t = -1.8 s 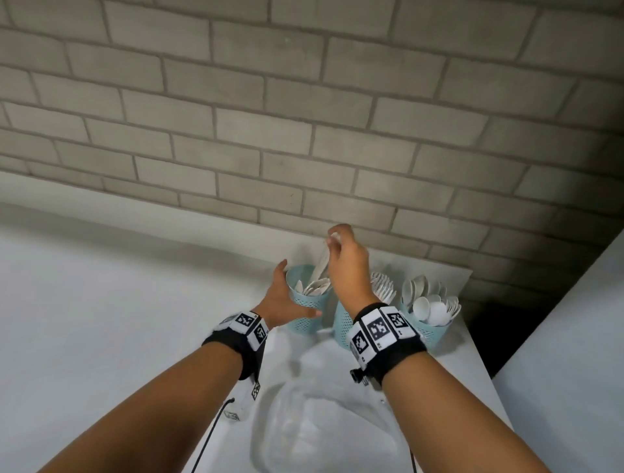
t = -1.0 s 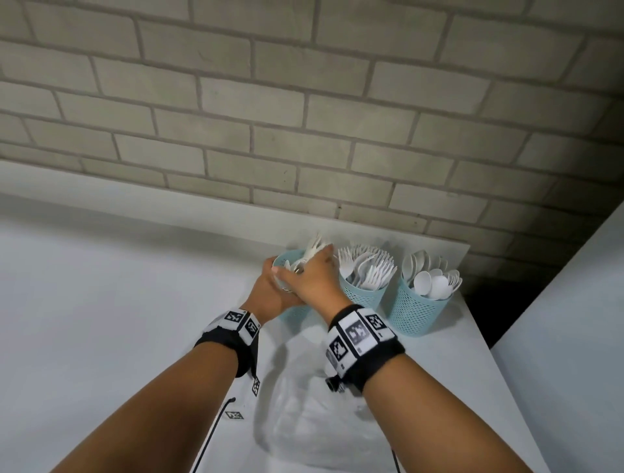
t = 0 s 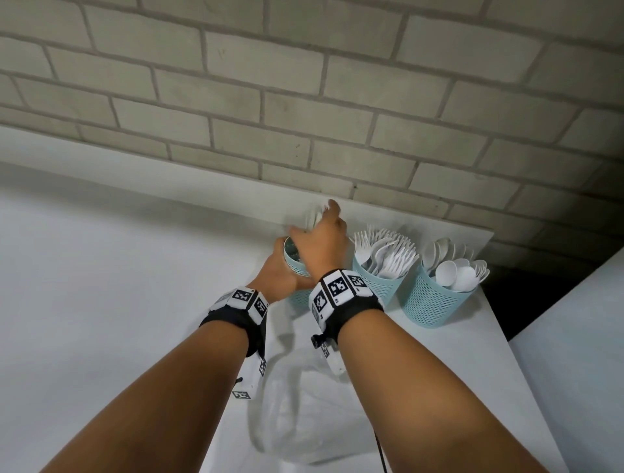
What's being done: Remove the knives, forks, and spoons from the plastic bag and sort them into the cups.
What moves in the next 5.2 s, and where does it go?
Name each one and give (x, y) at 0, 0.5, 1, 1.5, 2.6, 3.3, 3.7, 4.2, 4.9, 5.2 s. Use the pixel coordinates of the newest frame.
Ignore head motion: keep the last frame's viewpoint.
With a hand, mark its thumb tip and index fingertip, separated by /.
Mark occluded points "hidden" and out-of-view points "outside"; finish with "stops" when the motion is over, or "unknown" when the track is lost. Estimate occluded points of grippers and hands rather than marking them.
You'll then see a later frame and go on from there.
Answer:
bunch of white plastic forks: (385, 254) (385, 254) (385, 254) (385, 254) (385, 254) (380, 251) (365, 241) (366, 242) (372, 249) (380, 256)
left hand: (326, 283)/(301, 244) (325, 285)/(302, 238) (328, 278)/(302, 240) (330, 278)/(301, 234) (358, 285)/(343, 249) (396, 294)/(355, 236) (394, 296)/(355, 242) (392, 299)/(353, 241) (389, 298)/(359, 250) (392, 298)/(362, 250)
right hand: (289, 224)/(323, 201) (309, 218)/(338, 195) (284, 224)/(318, 200) (294, 218)/(341, 183) (367, 239)/(411, 216) (363, 251)/(414, 220) (342, 241)/(366, 216) (346, 242)/(365, 219) (368, 241)/(365, 218) (397, 231)/(379, 219)

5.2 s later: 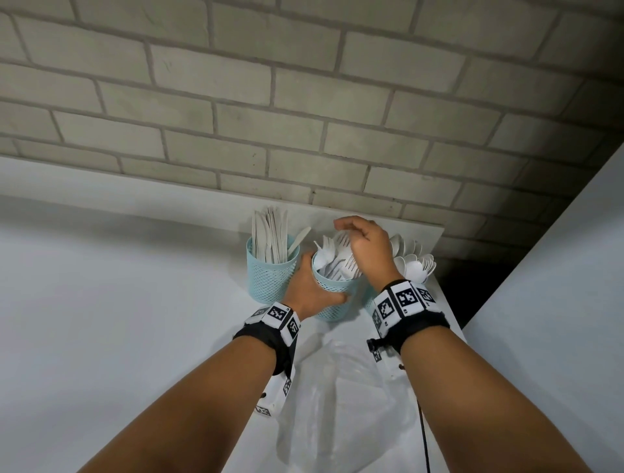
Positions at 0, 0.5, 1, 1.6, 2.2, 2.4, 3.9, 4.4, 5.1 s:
bunch of white plastic spoons: (413, 261) (413, 261) (413, 261) (413, 261) (395, 262) (391, 251) (399, 261) (387, 242) (397, 256)
left hand: (350, 296)/(321, 253) (350, 300)/(323, 256) (349, 293)/(319, 249) (352, 291)/(319, 249) (354, 311)/(334, 300) (396, 321)/(375, 296) (407, 297)/(377, 257) (406, 294)/(370, 255) (406, 296)/(375, 257)
right hand: (351, 232)/(334, 222) (312, 253)/(314, 232) (314, 241)/(323, 219) (327, 225)/(329, 223) (385, 229)/(404, 222) (371, 258)/(387, 234) (389, 238)/(404, 229) (362, 252)/(411, 205) (398, 228)/(419, 206)

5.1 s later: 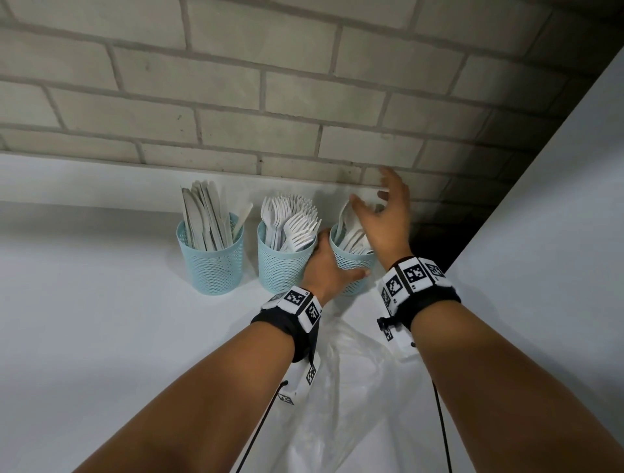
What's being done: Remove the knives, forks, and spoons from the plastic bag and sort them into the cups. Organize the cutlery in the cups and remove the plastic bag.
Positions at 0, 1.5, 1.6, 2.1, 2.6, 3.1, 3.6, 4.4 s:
clear plastic bag: (343, 390) (343, 390) (343, 390) (275, 386) (276, 338) (279, 336) (276, 347) (279, 347)
left hand: (368, 271)/(334, 229) (316, 295)/(289, 313) (305, 302)/(278, 320) (254, 292)/(270, 320) (256, 276)/(252, 285) (259, 261)/(261, 302) (253, 256)/(271, 276) (257, 270)/(271, 273)
right hand: (356, 196)/(378, 169) (379, 277)/(379, 295) (368, 286)/(369, 303) (294, 271)/(268, 300) (286, 266)/(255, 301) (287, 269)/(276, 289) (269, 262)/(252, 305) (285, 261)/(241, 289)

